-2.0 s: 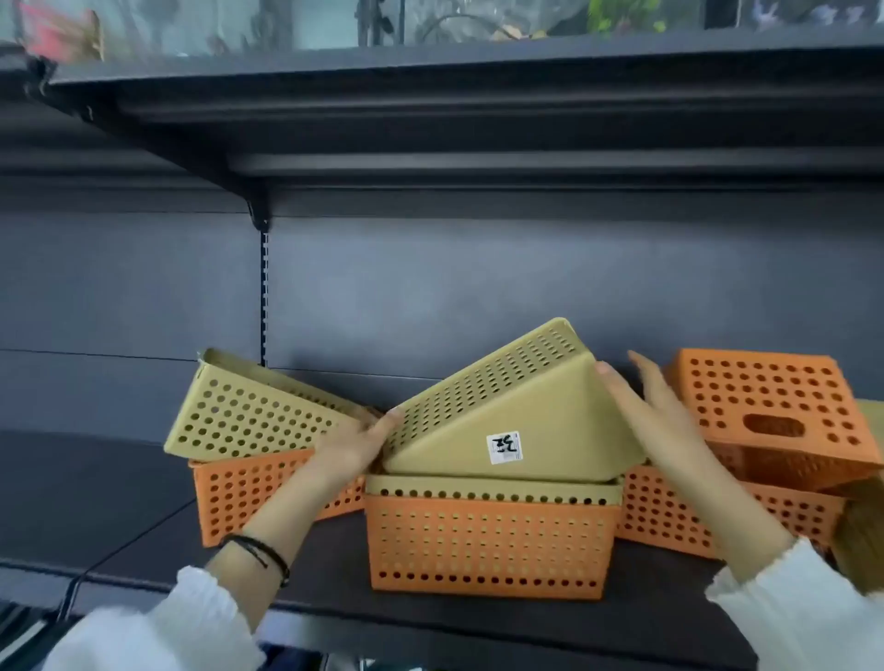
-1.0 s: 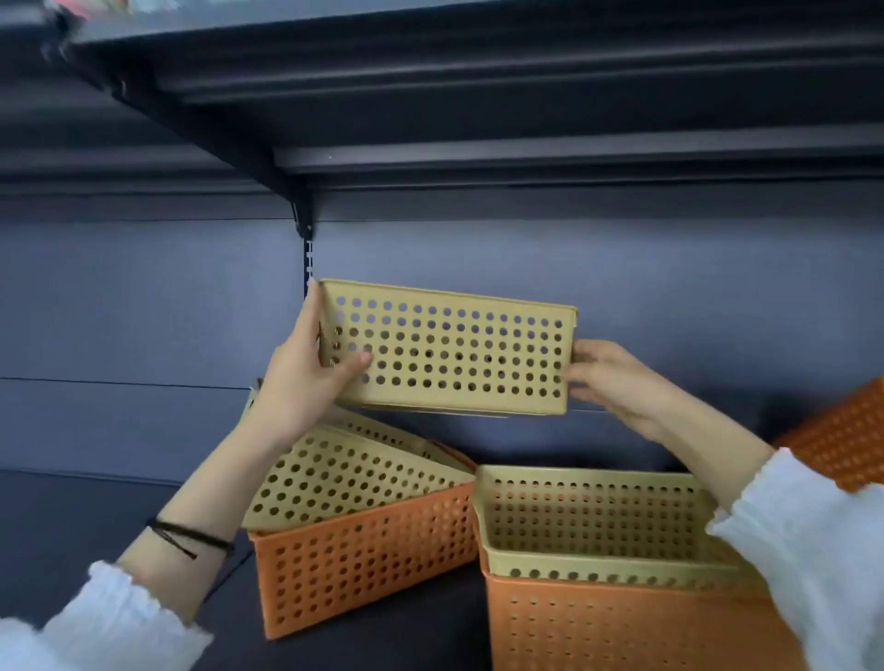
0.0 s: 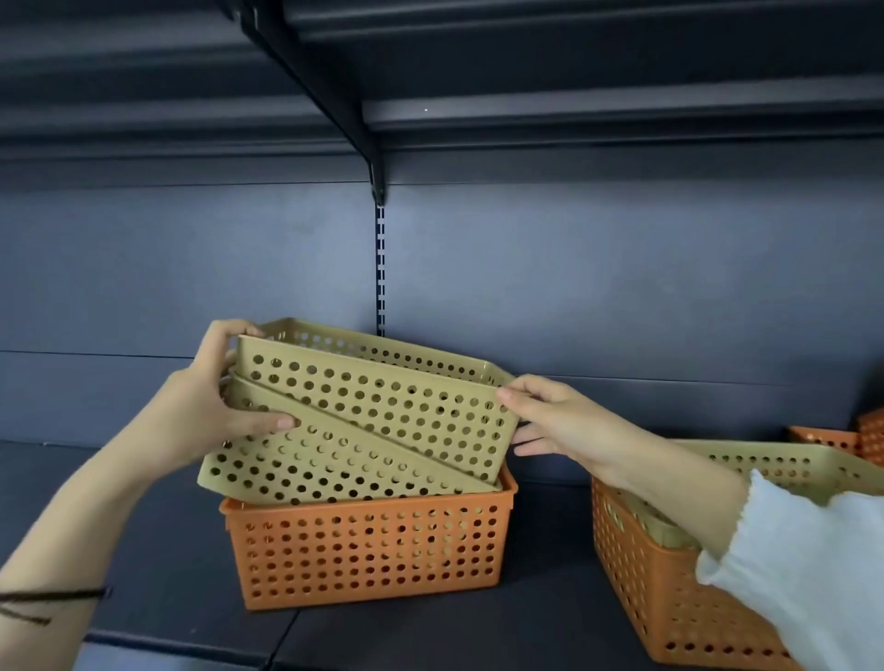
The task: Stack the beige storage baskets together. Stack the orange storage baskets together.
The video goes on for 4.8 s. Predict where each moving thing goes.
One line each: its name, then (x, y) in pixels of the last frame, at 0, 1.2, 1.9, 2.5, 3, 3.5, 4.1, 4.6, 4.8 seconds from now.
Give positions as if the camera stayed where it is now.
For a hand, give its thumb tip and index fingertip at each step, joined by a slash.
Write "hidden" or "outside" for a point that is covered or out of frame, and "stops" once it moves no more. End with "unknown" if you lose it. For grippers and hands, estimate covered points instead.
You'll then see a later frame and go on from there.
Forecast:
beige perforated storage basket: (380, 392) (402, 337) (766, 333) (746, 446) (691, 442) (641, 380) (816, 353) (815, 313) (825, 294)
beige perforated storage basket: (331, 459) (401, 404) (781, 411) (780, 496) (719, 478) (665, 414) (818, 391) (812, 350) (820, 332)
beige perforated storage basket: (760, 477) (760, 477) (760, 477) (760, 477) (782, 508) (706, 461) (861, 452) (824, 404) (817, 387)
orange perforated storage basket: (684, 595) (684, 595) (684, 595) (684, 595) (684, 595) (684, 595) (639, 520) (614, 429) (563, 392)
left hand: (297, 426)/(269, 344) (343, 383)/(251, 290) (706, 398)/(649, 322) (779, 520)/(703, 439) (683, 509)/(629, 427) (627, 440)/(583, 362) (616, 513)/(583, 484) (592, 403)/(548, 381) (533, 372)/(498, 357)
right hand: (497, 393)/(486, 401) (538, 306)/(525, 302) outside outside (867, 501)/outside (796, 446)/(826, 354) outside outside outside

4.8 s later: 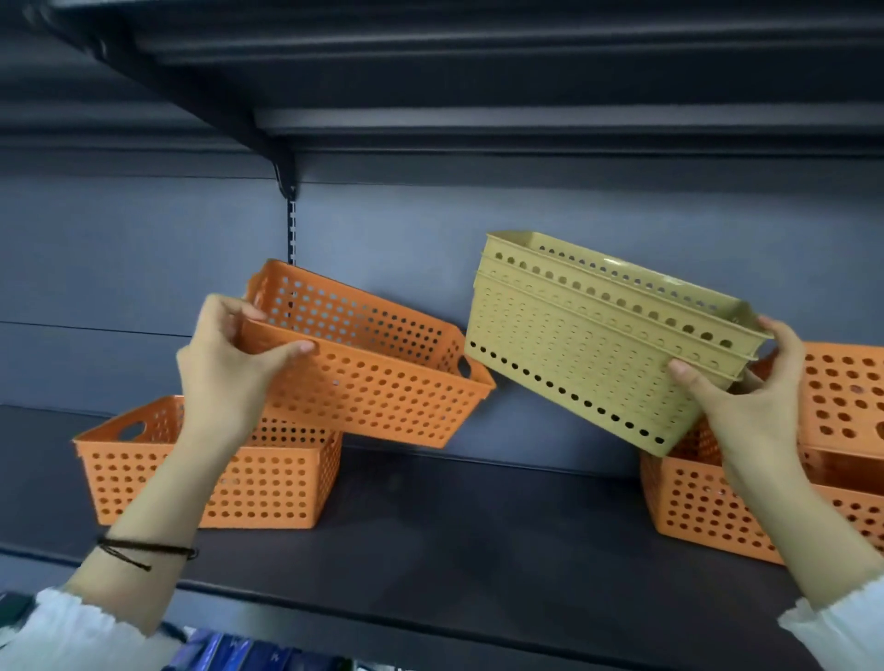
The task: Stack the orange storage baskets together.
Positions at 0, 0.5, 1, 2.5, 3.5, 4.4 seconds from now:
beige perforated storage basket: (619, 293) (508, 416) stops
beige perforated storage basket: (608, 325) (502, 447) stops
beige perforated storage basket: (587, 369) (494, 494) stops
orange perforated storage basket: (362, 362) (260, 369) (263, 363) (276, 416) (321, 414) (321, 414)
orange perforated storage basket: (228, 473) (228, 473) (228, 473) (263, 483) (307, 472) (307, 472)
left hand: (318, 342)/(266, 325) (185, 354)/(109, 356) (155, 355)/(69, 351) (140, 428)/(123, 395) (353, 547)/(372, 515) (877, 479)/(869, 374)
right hand: (668, 368)/(743, 317) (546, 479)/(594, 418) (499, 450)/(559, 369) (289, 418)/(295, 415) (468, 583)/(484, 515) outside

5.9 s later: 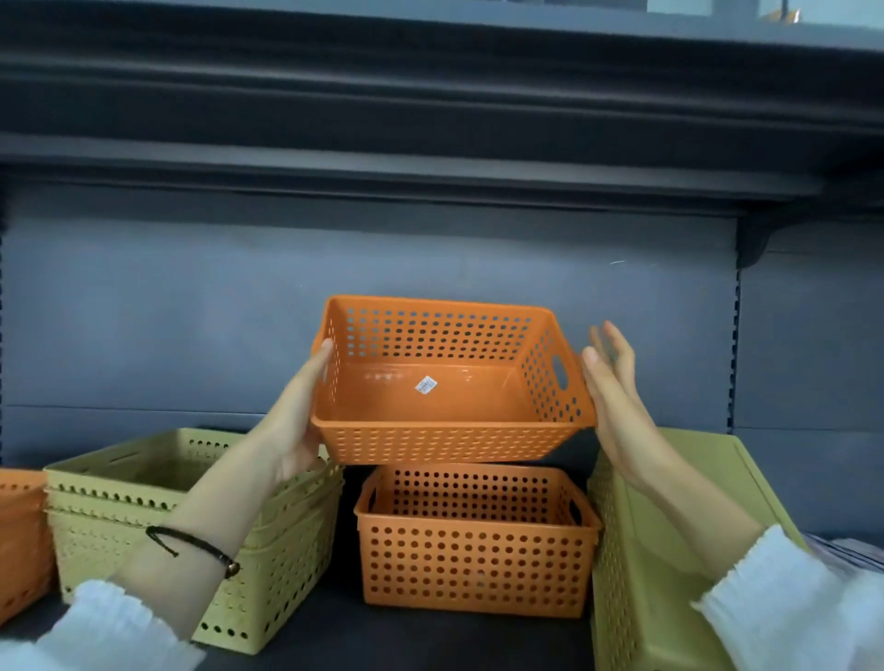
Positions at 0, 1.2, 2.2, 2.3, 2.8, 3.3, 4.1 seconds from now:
orange perforated storage basket: (445, 383) (476, 488) (470, 525) (466, 524) (456, 480) (114, 359) outside
orange perforated storage basket: (477, 546) (470, 568) (459, 640) (456, 648) (444, 606) (18, 538) outside
left hand: (335, 340)/(375, 368) (381, 485)/(383, 473) (395, 552)/(348, 484) (393, 548)/(331, 494) (373, 491)/(353, 441) outside outside
right hand: (584, 347)/(601, 315) (503, 474)/(527, 440) (503, 536)/(531, 487) (511, 542)/(544, 491) (539, 475)/(559, 442) (310, 346)/(314, 315) outside

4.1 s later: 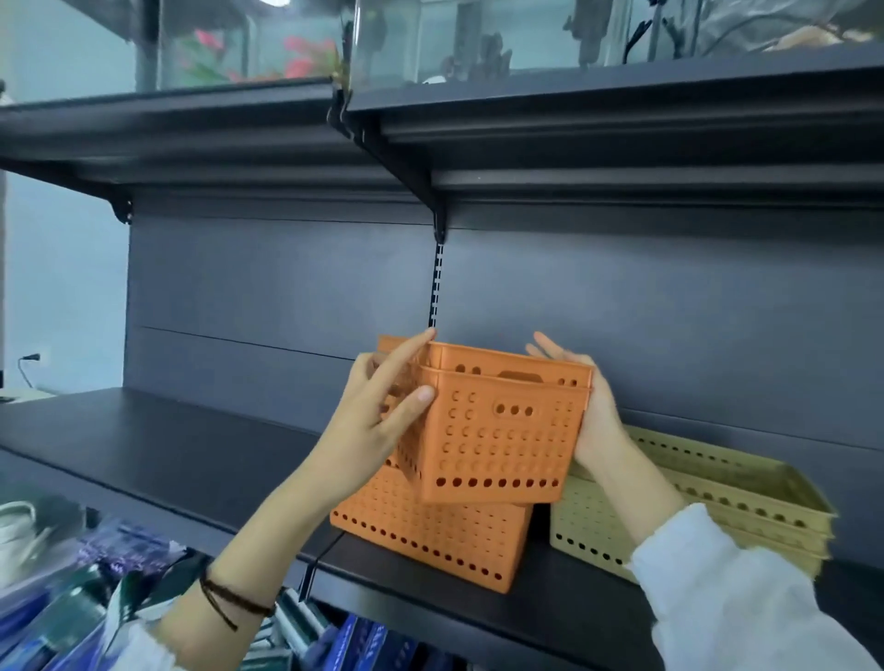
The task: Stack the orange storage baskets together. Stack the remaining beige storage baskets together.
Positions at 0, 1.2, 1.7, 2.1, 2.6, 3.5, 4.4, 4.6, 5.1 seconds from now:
orange perforated storage basket: (391, 468) (391, 468) (439, 476) (457, 466) (414, 449) stops
orange perforated storage basket: (435, 533) (435, 533) (435, 528) (447, 514) (405, 491) stops
orange perforated storage basket: (490, 364) (464, 382) (466, 426) (475, 417) (423, 405) stops
orange perforated storage basket: (486, 436) (462, 436) (460, 462) (469, 451) (418, 432) stops
left hand: (434, 382)/(436, 330) (361, 359)/(359, 355) (361, 388)/(358, 388) (372, 399)/(375, 405) (669, 611)/(650, 582) outside outside outside outside
right hand: (555, 351)/(528, 339) (503, 366)/(497, 349) (488, 432)/(498, 436) (511, 423)/(512, 416) (838, 653)/(817, 581) outside outside outside outside

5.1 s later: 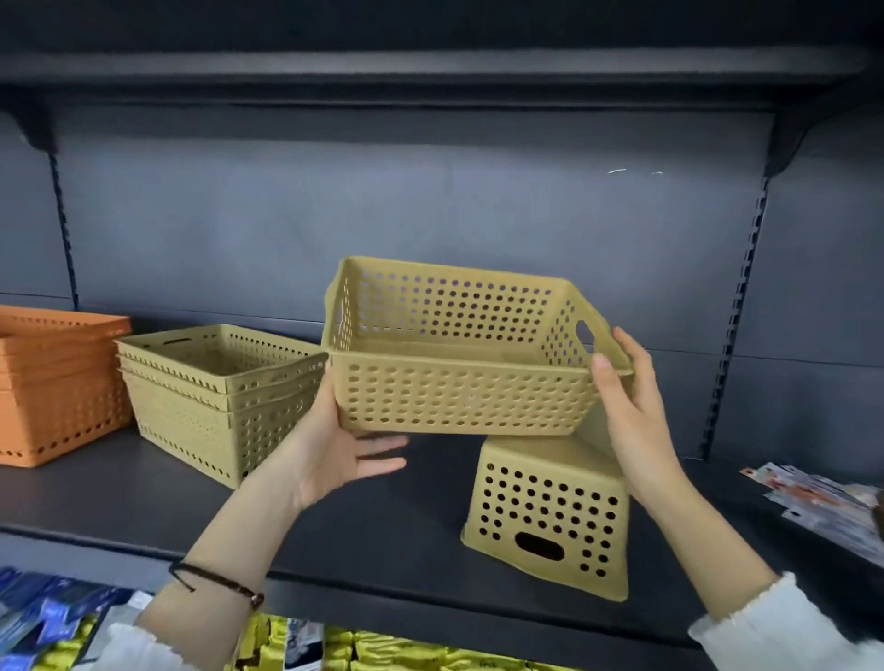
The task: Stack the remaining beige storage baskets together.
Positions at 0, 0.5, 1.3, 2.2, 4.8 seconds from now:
beige perforated storage basket: (224, 360) (224, 360) (224, 360) (300, 390) (330, 393)
beige perforated storage basket: (224, 398) (224, 398) (224, 398) (299, 408) (323, 409)
beige perforated storage basket: (218, 440) (218, 440) (218, 440) (295, 452) (316, 451)
beige perforated storage basket: (470, 353) (323, 301) (207, 315) (292, 354) (333, 376)
beige perforated storage basket: (550, 505) (550, 505) (550, 505) (550, 505) (370, 276)
left hand: (339, 355)/(392, 385) (116, 284)/(189, 250) (102, 271)/(142, 272) (181, 328)/(202, 345) (155, 254)/(208, 265)
right hand: (594, 357)/(606, 325) (437, 322)/(462, 281) (219, 297)/(263, 256) (367, 373)/(380, 347) (495, 277)/(473, 263)

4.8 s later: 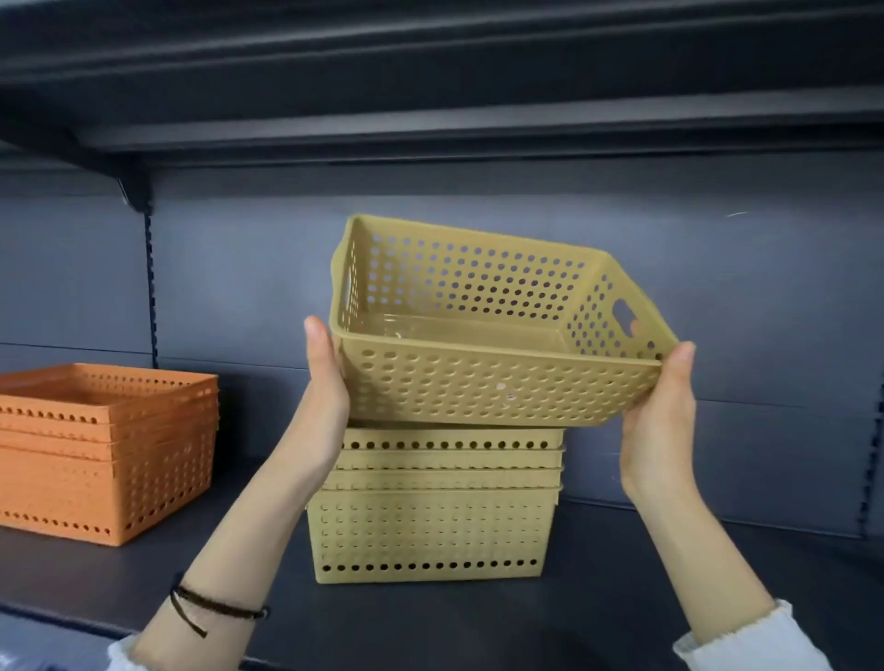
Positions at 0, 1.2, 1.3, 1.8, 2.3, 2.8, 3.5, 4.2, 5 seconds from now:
beige perforated storage basket: (442, 461) (442, 461) (441, 462) (441, 475) (487, 531) (225, 537) hidden outside outside
beige perforated storage basket: (439, 479) (439, 479) (438, 481) (440, 496) (494, 572) (215, 598) hidden outside outside
beige perforated storage basket: (435, 530) (435, 530) (432, 533) (440, 550) (497, 667) outside hidden outside outside
beige perforated storage basket: (445, 440) (445, 440) (441, 442) (441, 454) (487, 500) (222, 490) hidden outside outside
beige perforated storage basket: (490, 332) (453, 408) (455, 409) (444, 414) (466, 433) (260, 394) outside outside outside
left hand: (301, 319)/(331, 325) (303, 405)/(310, 384) (313, 437)/(321, 414) (334, 498)/(322, 456) (324, 594)/(342, 570) outside unknown
right hand: (680, 337)/(629, 319) (562, 428)/(582, 411) (571, 433)/(550, 430) (585, 465)/(531, 466) (686, 575)/(651, 501) (438, 584)/(427, 458) unknown

